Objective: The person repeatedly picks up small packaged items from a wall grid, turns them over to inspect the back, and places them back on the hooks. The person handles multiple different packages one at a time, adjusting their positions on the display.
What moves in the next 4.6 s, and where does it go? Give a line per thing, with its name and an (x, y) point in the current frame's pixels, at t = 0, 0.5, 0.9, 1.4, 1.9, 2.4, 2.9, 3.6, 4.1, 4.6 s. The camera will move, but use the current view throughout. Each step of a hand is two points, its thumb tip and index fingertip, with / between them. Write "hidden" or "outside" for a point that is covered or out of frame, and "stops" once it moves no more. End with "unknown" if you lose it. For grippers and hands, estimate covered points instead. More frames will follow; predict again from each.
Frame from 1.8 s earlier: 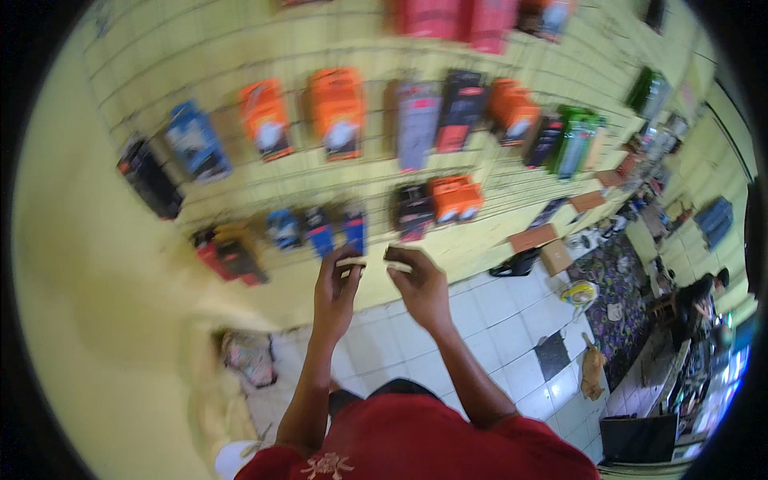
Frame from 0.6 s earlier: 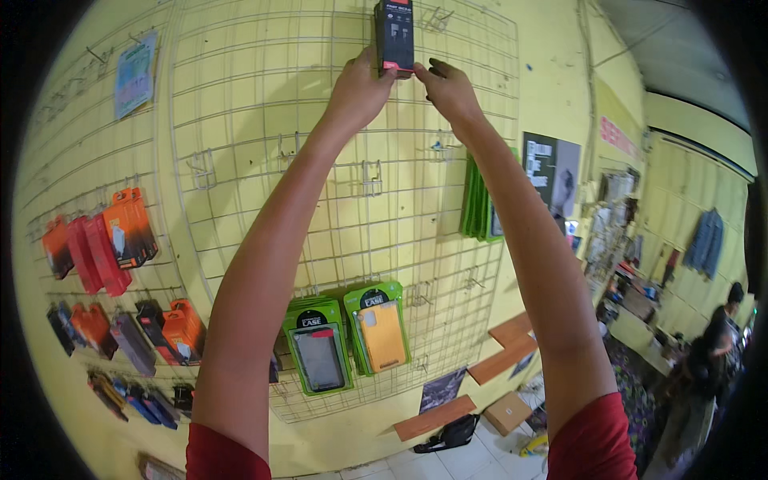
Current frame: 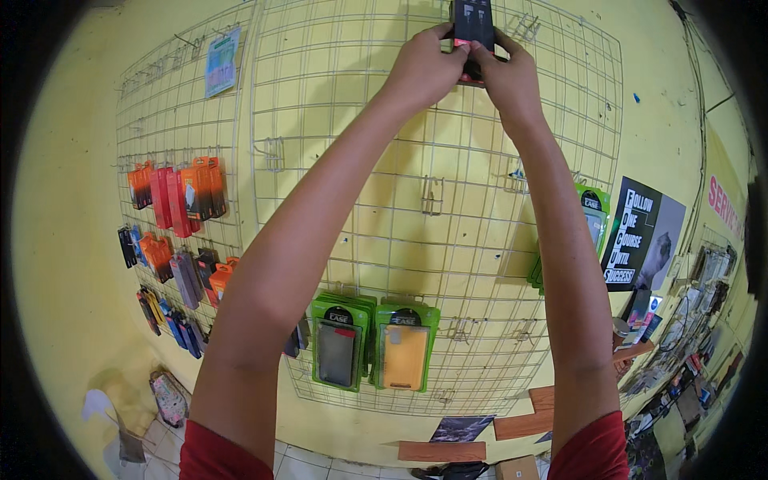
black FAST QC3.0 cable box: (473, 17) (368, 133) (185, 369) (133, 335) (116, 271) (123, 250) (120, 248) (119, 246) (132, 249) (132, 250)
left hand: (468, 49)/(450, 29) (344, 206)/(336, 156) (210, 415)/(201, 385) (145, 375)/(138, 352) (123, 303)/(120, 285) (137, 281)/(139, 265) (140, 282)/(143, 266) (139, 282)/(142, 265) (150, 281)/(150, 267) (153, 349)/(158, 340)
right hand: (472, 43)/(485, 32) (382, 200)/(414, 153) (227, 415)/(230, 385) (154, 370)/(153, 347) (128, 298)/(131, 280) (138, 277)/(145, 263) (142, 281)/(148, 267) (140, 278)/(146, 266) (154, 283)/(160, 272) (168, 375)/(175, 369)

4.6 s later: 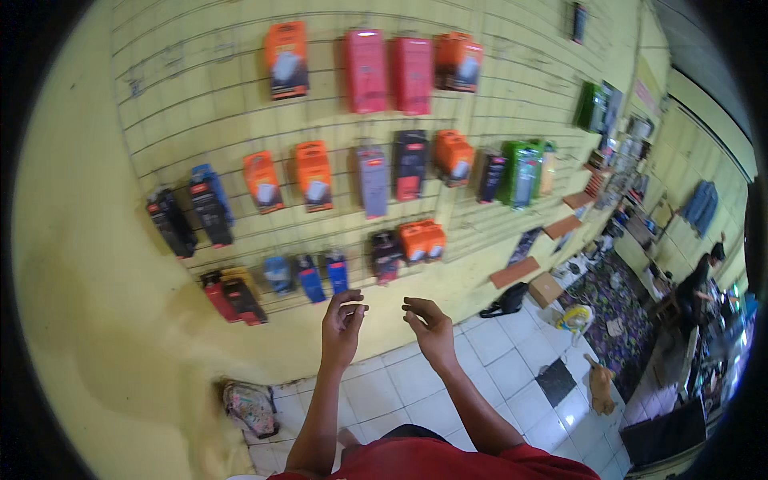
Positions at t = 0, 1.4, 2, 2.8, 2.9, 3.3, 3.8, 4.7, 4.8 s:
black FAST QC3.0 cable box: (578, 22) (578, 22) (583, 15) (556, 174) (540, 211) (453, 277) (301, 246) (266, 219) (265, 218)
left hand: (361, 309)/(355, 294) (563, 39)/(552, 23) (574, 27)/(567, 9) (549, 218)/(537, 196) (535, 252)/(520, 235) (458, 317)/(432, 307) (317, 294)/(288, 273) (286, 268)/(271, 242) (286, 264)/(271, 239)
right hand: (405, 316)/(405, 301) (571, 42)/(569, 36) (573, 24)/(569, 15) (546, 208)/(534, 182) (533, 241)/(519, 216) (460, 298)/(438, 278) (332, 280)/(319, 248) (303, 264)/(304, 233) (302, 259)/(304, 231)

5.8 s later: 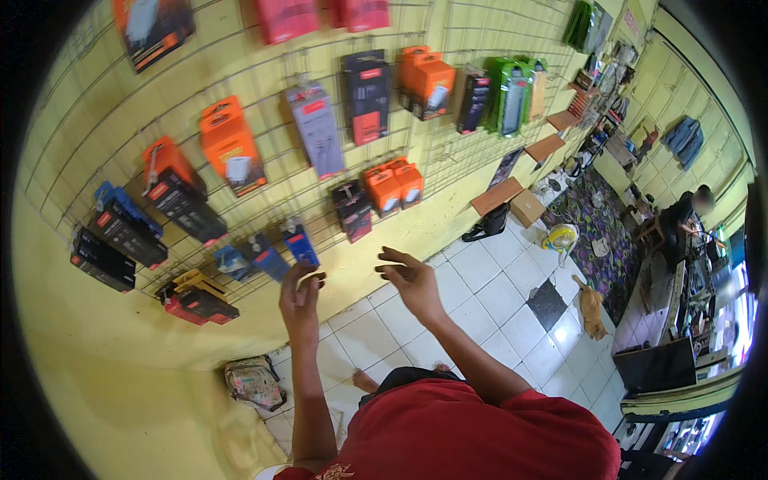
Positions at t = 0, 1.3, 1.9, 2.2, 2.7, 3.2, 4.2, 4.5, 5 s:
dark navy FAST QC3.0 cable box: (473, 102) (475, 103) (506, 164) (467, 212) (394, 123) (376, 106) stops
light gray FAST QC3.0 cable box: hidden hidden (466, 96) (466, 96) (466, 96) (466, 96) (470, 99) (488, 103) (419, 120)
left hand: (315, 280)/(304, 263) (480, 135)/(459, 108) (505, 207)/(487, 176) (469, 250)/(445, 226) (395, 161)/(368, 128) (377, 141)/(357, 112) (480, 130)/(457, 107) (496, 138)/(480, 109) (432, 165)/(411, 132)
right hand: (385, 269)/(383, 248) (475, 130)/(476, 107) (507, 196)/(503, 166) (474, 240)/(467, 207) (410, 156)/(407, 120) (387, 142)/(387, 106) (467, 128)/(471, 107) (484, 136)/(490, 111) (441, 160)/(442, 119)

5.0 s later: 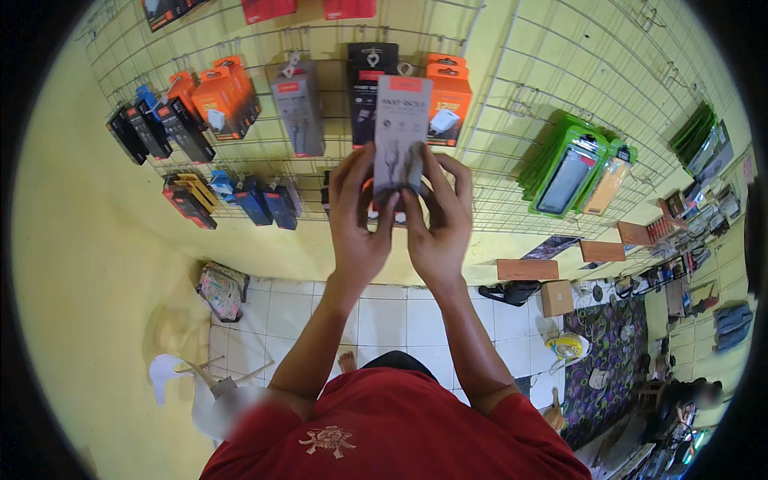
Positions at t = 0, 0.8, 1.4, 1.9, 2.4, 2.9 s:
light gray FAST QC3.0 cable box: (401, 138) (373, 120) (282, 143) (194, 148) (209, 133) (209, 134)
left hand: (394, 194)/(375, 147) (358, 171)/(342, 134) (267, 192)/(244, 158) (192, 193)/(169, 167) (198, 174)/(180, 148) (253, 255)/(249, 236)
right hand: (411, 194)/(427, 148) (378, 172)/(389, 131) (281, 192)/(287, 152) (200, 190)/(190, 154) (209, 174)/(203, 140) (260, 239)/(260, 209)

